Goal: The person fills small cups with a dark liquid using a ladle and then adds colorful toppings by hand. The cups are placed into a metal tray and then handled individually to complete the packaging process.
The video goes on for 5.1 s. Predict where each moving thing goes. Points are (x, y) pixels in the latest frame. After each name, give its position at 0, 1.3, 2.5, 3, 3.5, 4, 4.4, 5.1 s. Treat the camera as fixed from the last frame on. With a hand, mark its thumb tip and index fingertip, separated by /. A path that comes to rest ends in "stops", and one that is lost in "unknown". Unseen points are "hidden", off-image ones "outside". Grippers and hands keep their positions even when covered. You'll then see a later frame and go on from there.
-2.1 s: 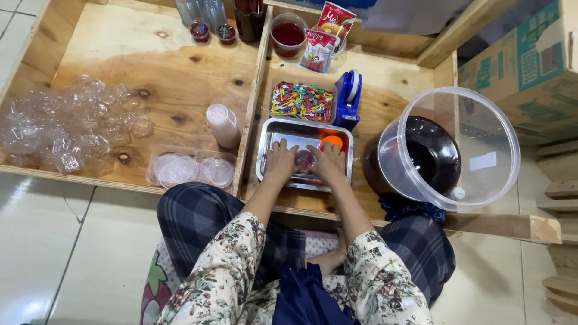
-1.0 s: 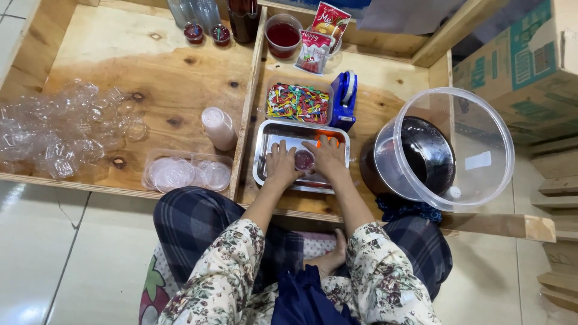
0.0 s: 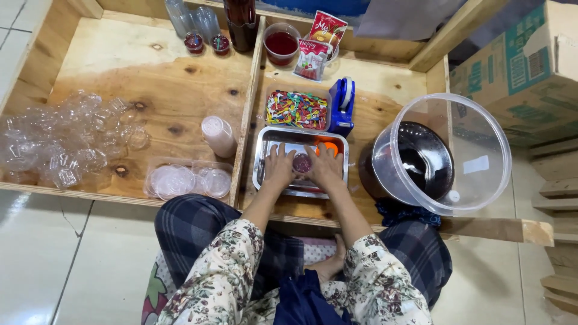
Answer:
small lidded cup of red liquid: (302, 164) (300, 157) (296, 156) (294, 152) (298, 155) (298, 150) (289, 133) (225, 81)
left hand: (297, 175)/(294, 152) (292, 151)/(295, 131) (289, 123)/(288, 117) (289, 160)/(290, 132) (298, 165)/(291, 139) (303, 161)/(292, 137) (295, 147)/(280, 116) (218, 86)/(217, 73)
right hand: (301, 177)/(308, 147) (304, 149)/(308, 133) (302, 124)/(304, 123) (299, 150)/(296, 147) (306, 152)/(303, 146) (307, 151)/(308, 143) (296, 131)/(295, 126) (239, 75)/(238, 68)

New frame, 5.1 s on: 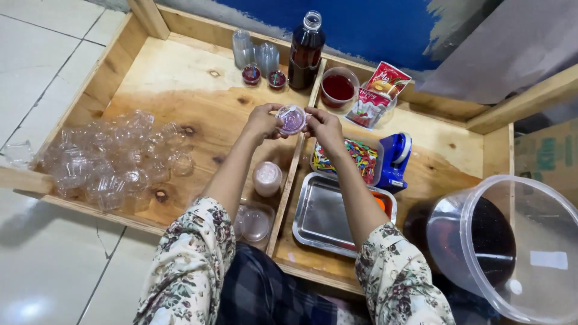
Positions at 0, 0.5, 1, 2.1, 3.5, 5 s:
small lidded cup of red liquid: (291, 120) (287, 107) (294, 101) (300, 96) stops
small clear open cup: hidden hidden hidden hidden (360, 227) (404, 235)
orange plastic ladle: (379, 205) (379, 205) (379, 205) (379, 205) (382, 218) (456, 222)
left hand: (281, 122)/(281, 108) (280, 107)/(279, 98) (286, 106)/(287, 98) (234, 137)/(241, 136) (375, 244)/(354, 207) (413, 252)/(398, 214)
right hand: (309, 118)/(307, 109) (310, 123)/(305, 104) (310, 129)/(302, 103) (275, 155)/(279, 137) (377, 234)/(386, 225) (468, 231)/(456, 218)

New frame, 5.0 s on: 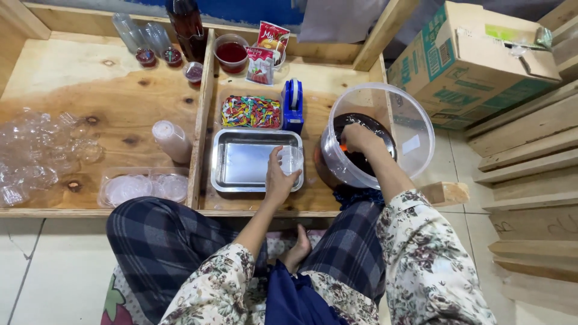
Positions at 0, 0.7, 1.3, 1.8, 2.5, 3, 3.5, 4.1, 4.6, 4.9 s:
orange plastic ladle: (343, 147) hidden hidden (371, 171) (349, 158) (341, 139) hidden hidden (365, 165) (357, 140)
right hand: (351, 151)/(342, 144) (353, 164)/(354, 164) (371, 143)/(371, 146) (379, 164)/(377, 162) (353, 158)/(351, 156) (353, 139)/(350, 138) (378, 156)/(376, 160) (370, 137)/(369, 138) (373, 151)/(372, 153) (364, 139)/(365, 139)

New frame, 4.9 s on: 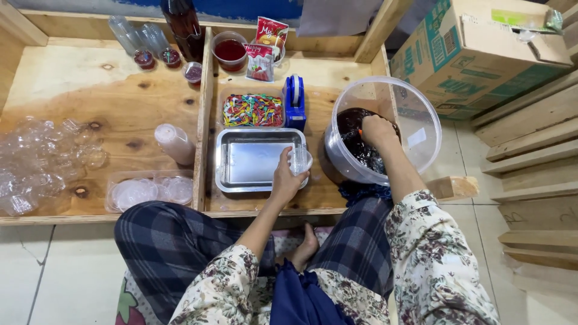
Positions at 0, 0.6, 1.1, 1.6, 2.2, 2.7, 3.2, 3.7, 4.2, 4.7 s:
small clear open cup: (300, 161) (297, 160) (296, 161) (298, 161) (301, 162) (301, 163) (304, 162) (308, 162) (313, 160) (319, 148)
orange plastic ladle: (360, 133) (349, 142) (351, 141) (352, 141) (356, 139) (359, 137) (354, 137) (367, 125) (366, 137) (372, 132)
left hand: (309, 173)/(290, 147) (305, 172)/(287, 146) (303, 174)/(286, 148) (305, 174)/(288, 147) (309, 174)/(292, 148) (310, 175)/(292, 149) (313, 176)/(296, 149) (317, 176)/(300, 148) (321, 174)/(305, 145) (328, 162)/(313, 132)
right hand: (368, 132)/(368, 132) (354, 139)/(353, 139) (388, 130)/(387, 134) (362, 132)/(362, 134) (368, 155)/(368, 155) (364, 136)/(367, 135) (365, 141)/(363, 137) (390, 129)/(389, 126) (393, 139)/(390, 137) (420, 133)/(419, 135)

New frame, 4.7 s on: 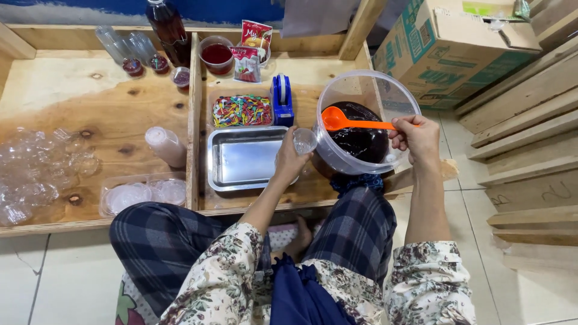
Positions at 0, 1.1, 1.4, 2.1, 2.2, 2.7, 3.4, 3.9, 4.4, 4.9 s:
small clear open cup: (303, 141) (305, 129) (297, 128) (293, 129) (294, 128) (292, 132) (300, 132) (291, 128) (294, 133) (293, 136)
orange plastic ladle: (352, 123) (359, 112) (338, 116) (320, 123) (329, 119) (346, 135) (361, 121) (317, 129) (371, 120) (350, 142)
left hand: (313, 154)/(296, 126) (314, 141)/(297, 112) (305, 141)/(288, 113) (305, 142)/(288, 114) (305, 141)/(289, 114) (303, 143)/(287, 116) (310, 143)/(294, 116) (304, 142)/(287, 114) (305, 144)/(289, 116) (303, 150)/(287, 122)
right hand: (397, 121)/(397, 122) (411, 106)/(412, 107) (376, 112)/(376, 111) (348, 139)/(345, 134) (366, 137)/(364, 131) (364, 137)/(364, 138) (415, 122)/(413, 123) (345, 152)/(345, 144) (406, 132)/(400, 135) (373, 135)/(368, 140)

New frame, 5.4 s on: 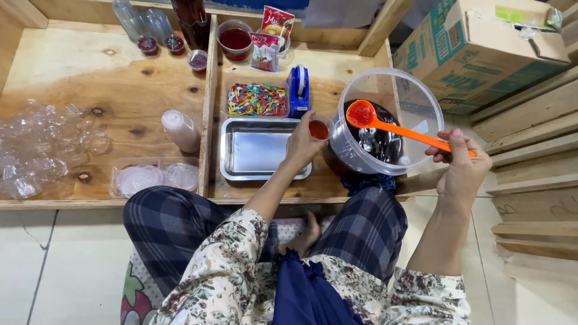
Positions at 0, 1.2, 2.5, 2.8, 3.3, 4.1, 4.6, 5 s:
small clear open cup: (319, 129) (273, 137) (272, 145) stops
orange plastic ladle: (393, 128) (291, 137) (292, 142) (294, 148) (290, 146) (290, 151) stops
left hand: (326, 143)/(313, 112) (279, 149)/(264, 123) (277, 155)/(264, 133) (275, 159)/(263, 132) (208, 157)/(211, 149) (174, 157)/(178, 158) (169, 156)/(167, 155) (164, 151)/(165, 155)
right hand: (457, 131)/(447, 136) (306, 167)/(307, 157) (299, 164)/(299, 156) (299, 181)/(301, 170) (278, 181)/(276, 174) (188, 163)/(188, 160) (187, 167)/(191, 164) (205, 150)/(209, 148)

